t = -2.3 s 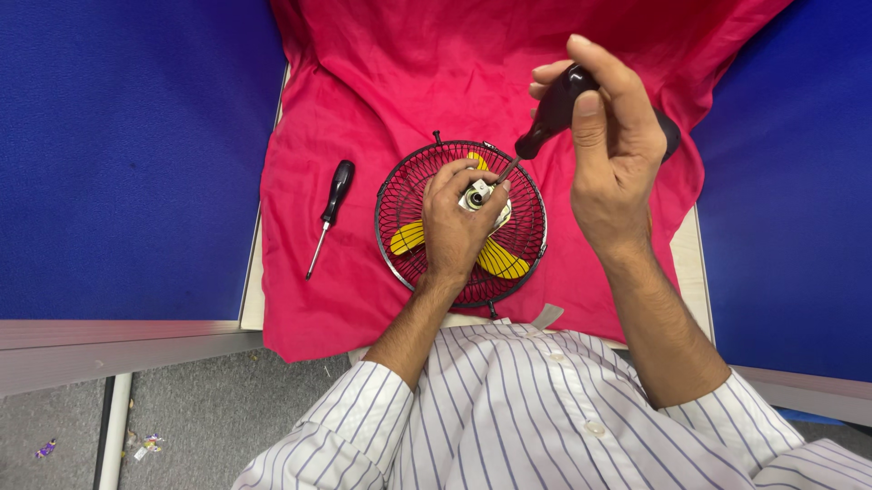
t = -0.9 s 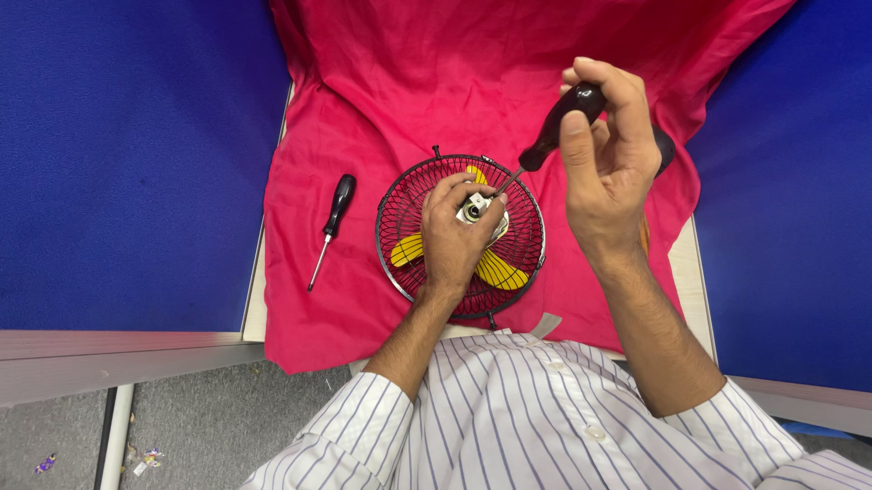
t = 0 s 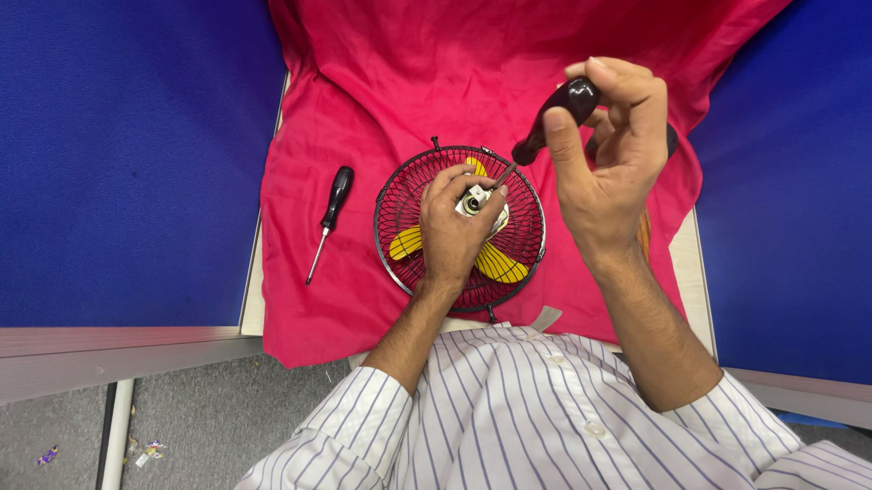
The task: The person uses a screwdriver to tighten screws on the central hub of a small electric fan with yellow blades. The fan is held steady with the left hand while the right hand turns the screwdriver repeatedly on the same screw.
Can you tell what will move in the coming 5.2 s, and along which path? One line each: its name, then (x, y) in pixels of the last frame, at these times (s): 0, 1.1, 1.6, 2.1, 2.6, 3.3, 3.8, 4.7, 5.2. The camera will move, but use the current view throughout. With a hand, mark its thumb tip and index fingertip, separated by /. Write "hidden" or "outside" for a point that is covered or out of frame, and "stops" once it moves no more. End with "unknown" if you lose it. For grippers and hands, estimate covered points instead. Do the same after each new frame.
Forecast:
right hand: (547, 106)/(590, 70) (573, 110)/(592, 47) (534, 126)/(555, 68) (531, 113)/(569, 58) (537, 114)/(574, 62) (534, 125)/(578, 61) (555, 116)/(587, 54) (551, 124)/(584, 65) (535, 124)/(580, 67)

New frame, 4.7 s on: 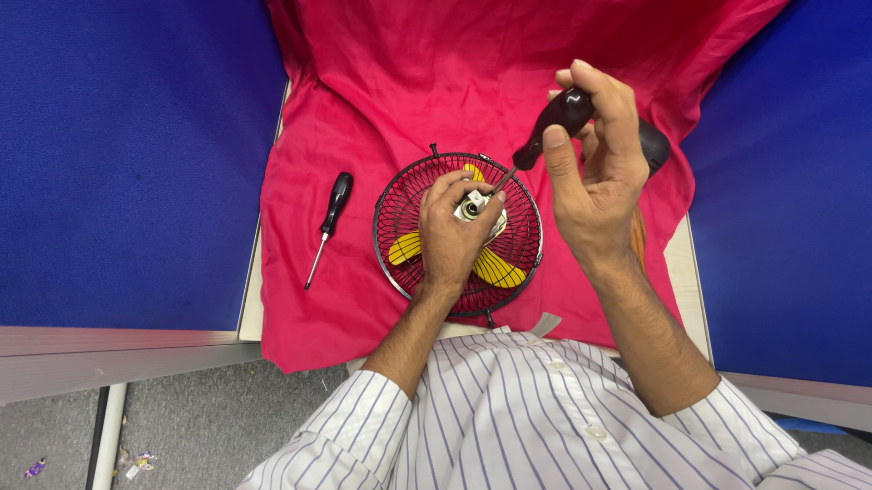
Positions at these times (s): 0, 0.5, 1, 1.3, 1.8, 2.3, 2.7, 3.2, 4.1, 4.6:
large black-handled screwdriver: (546, 131) (542, 133) (542, 132) (543, 133) (537, 135) (548, 128) (544, 128) (537, 132) (539, 133) (531, 140)
right hand: (548, 131)/(579, 74) (532, 131)/(575, 76) (547, 124)/(568, 75) (534, 123)/(564, 76) (526, 126)/(557, 73) (564, 118)/(587, 59) (553, 113)/(571, 65) (556, 128)/(571, 73) (557, 127)/(565, 84) (524, 132)/(549, 88)

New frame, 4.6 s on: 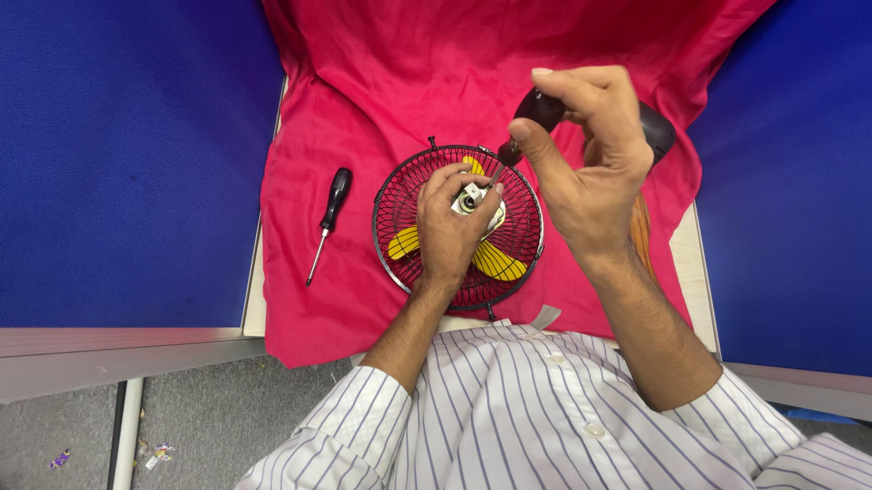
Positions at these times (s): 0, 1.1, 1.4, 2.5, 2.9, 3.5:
large black-handled screwdriver: (525, 129) (539, 116) (534, 120) stops
right hand: (517, 121)/(541, 75) (553, 111)/(575, 54) (529, 112)/(569, 46) (526, 116)/(560, 52) (519, 123)/(551, 57) (525, 114)/(547, 55)

